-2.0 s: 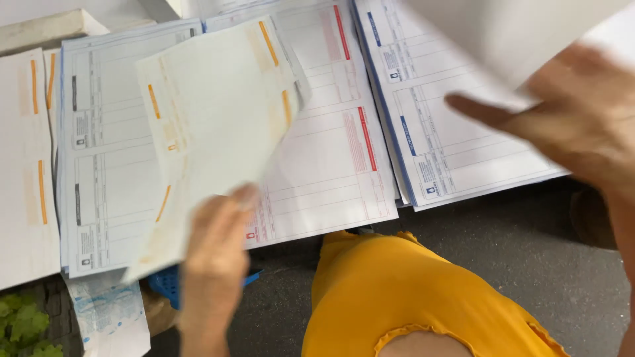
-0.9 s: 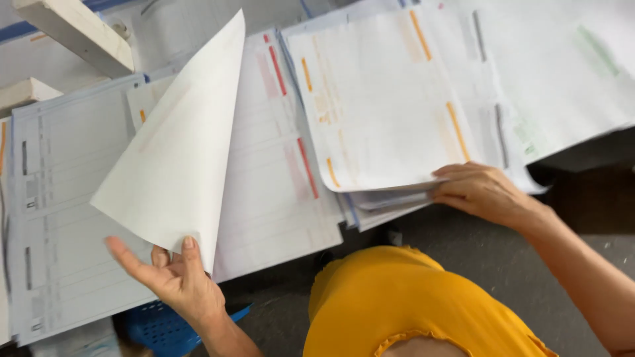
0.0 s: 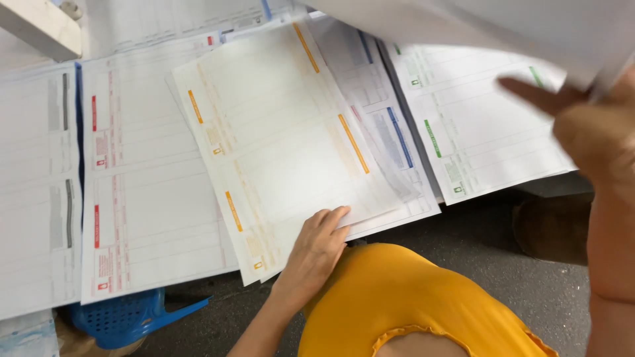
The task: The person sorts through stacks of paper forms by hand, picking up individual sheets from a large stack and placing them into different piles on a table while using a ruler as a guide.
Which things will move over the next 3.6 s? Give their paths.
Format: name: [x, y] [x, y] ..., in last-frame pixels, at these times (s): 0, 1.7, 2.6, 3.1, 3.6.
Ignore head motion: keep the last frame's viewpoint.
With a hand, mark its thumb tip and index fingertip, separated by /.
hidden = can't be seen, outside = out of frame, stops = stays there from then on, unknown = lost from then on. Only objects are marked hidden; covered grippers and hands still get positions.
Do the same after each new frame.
orange-topped set of paper forms: [486, 25] hidden [455, 76] [468, 102] [448, 139]
orange-topped set of paper forms: [278, 144] [387, 87] [386, 166] hidden hidden
left hand: [346, 248]/[346, 227] [426, 170]/[437, 163] [460, 190]/[461, 188] [411, 98]/[421, 68] [274, 110]/[253, 95]

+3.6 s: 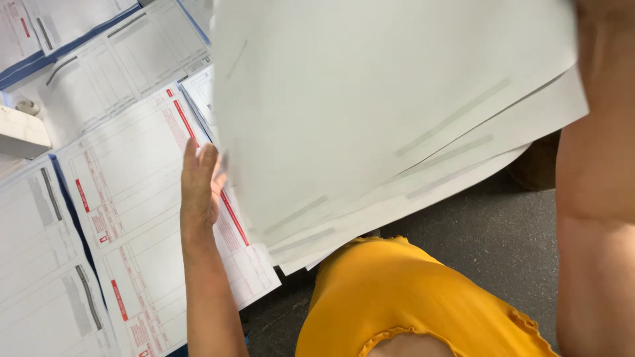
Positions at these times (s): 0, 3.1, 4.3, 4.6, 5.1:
orange-topped set of paper forms: [387, 119] [392, 67] hidden hidden hidden
left hand: [216, 149]/[195, 141] [321, 190]/[301, 165] [268, 243]/[247, 223] outside outside
right hand: [477, 31]/outside [507, 82]/[503, 71] [422, 65]/[414, 42] [344, 180]/[326, 172] [260, 299]/[246, 283]

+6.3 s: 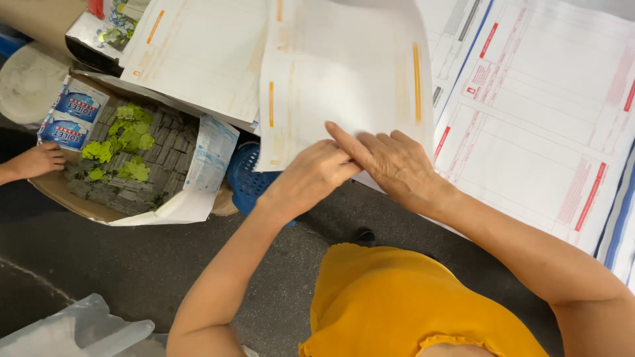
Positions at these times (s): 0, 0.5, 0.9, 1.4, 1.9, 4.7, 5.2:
orange-topped set of paper forms: [342, 74] [361, 64] [373, 62] [613, 57] [599, 132] outside outside
orange-topped set of paper forms: [198, 50] [207, 42] [205, 43] [267, 43] [399, 50] outside outside
left hand: [341, 162]/[350, 158] [200, 94]/[204, 86] [192, 96]/[192, 87] [292, 109]/[313, 106] [349, 155]/[352, 149] [484, 244]/[523, 248] outside
right hand: [374, 157]/[337, 125] [359, 173]/[364, 165] [365, 150]/[377, 155] [602, 109]/[549, 95] [531, 246]/[530, 233] outside outside

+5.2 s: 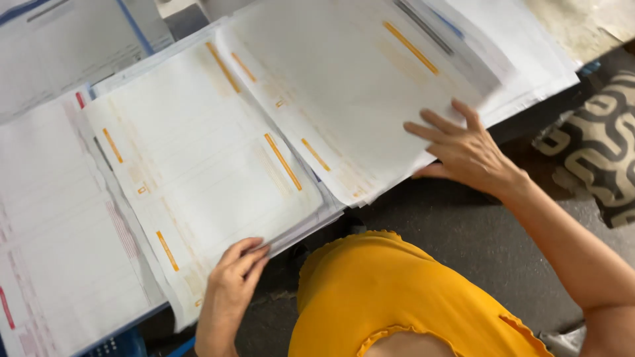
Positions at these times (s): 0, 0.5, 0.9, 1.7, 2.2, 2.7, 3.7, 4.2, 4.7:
orange-topped set of paper forms: [347, 94] [344, 78] [354, 81] [222, 99] [229, 151] [309, 97] hidden hidden [251, 63]
orange-topped set of paper forms: [203, 169] [192, 190] [172, 183] [226, 221] hidden hidden hidden hidden hidden
left hand: [267, 260]/[266, 242] [248, 266]/[240, 278] [207, 277]/[201, 282] [278, 254]/[277, 247] [273, 219]/[261, 205] [285, 188]/[250, 160] [279, 182]/[244, 156] [270, 166]/[200, 136] [73, 74]/[41, 89]
right hand: [419, 169]/[425, 154] [415, 156]/[425, 148] [428, 125]/[430, 125] [263, 162]/[254, 157] [278, 188]/[260, 188] [404, 136]/[369, 104] unknown

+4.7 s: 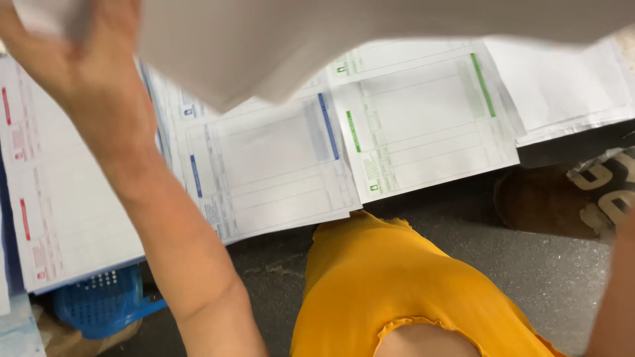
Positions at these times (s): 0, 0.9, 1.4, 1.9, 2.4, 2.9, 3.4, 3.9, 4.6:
orange-topped set of paper forms: [317, 35] [326, 53] [531, 49] [524, 57] [524, 57] hidden hidden hidden hidden
left hand: [149, 9]/[119, 16] [224, 84]/[127, 54] [279, 154]/[244, 130] [278, 155]/[242, 133] [273, 161]/[229, 136] [150, 264]/[144, 252] [73, 334]/[71, 319] [31, 347]/[28, 331] outside
right hand: [627, 38]/[617, 38] [515, 36]/[541, 11] [591, 103]/[616, 86] [574, 103]/[633, 93] [417, 110]/[417, 85] [332, 147]/[327, 127] [195, 217]/[182, 201] [158, 199]/[169, 189] outside

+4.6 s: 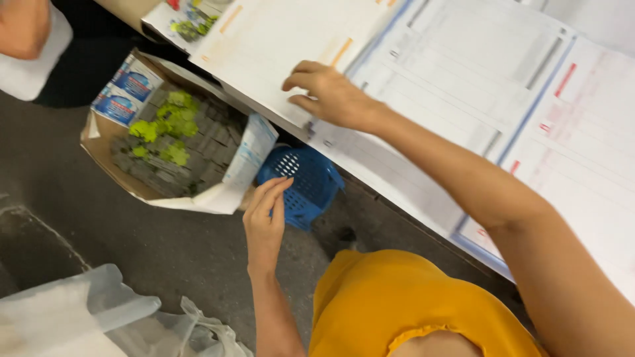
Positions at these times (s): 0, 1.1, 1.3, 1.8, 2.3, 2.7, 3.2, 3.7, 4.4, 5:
orange-topped set of paper forms: [288, 45] [290, 26] [447, 85] [492, 129] [583, 147] [604, 175] [619, 190] [614, 178] outside outside
orange-topped set of paper forms: hidden hidden [289, 22] [318, 23] [305, 22] [293, 1] [432, 68] [434, 67] [425, 66] [404, 59]
left hand: [280, 192]/[289, 179] [261, 98]/[266, 90] [268, 103]/[266, 95] [265, 68]/[258, 62] [249, 82]/[248, 75] [224, 44]/[211, 26] [393, 174]/[394, 165] [383, 162]/[391, 164] [370, 163]/[375, 152] [349, 128]/[351, 119]
right hand: [292, 100]/[289, 90] [452, 16]/outside [413, 169]/[407, 145] [428, 189]/[434, 188] outside [553, 249]/[554, 234] [538, 271]/[537, 261] [562, 266]/[564, 269] outside outside

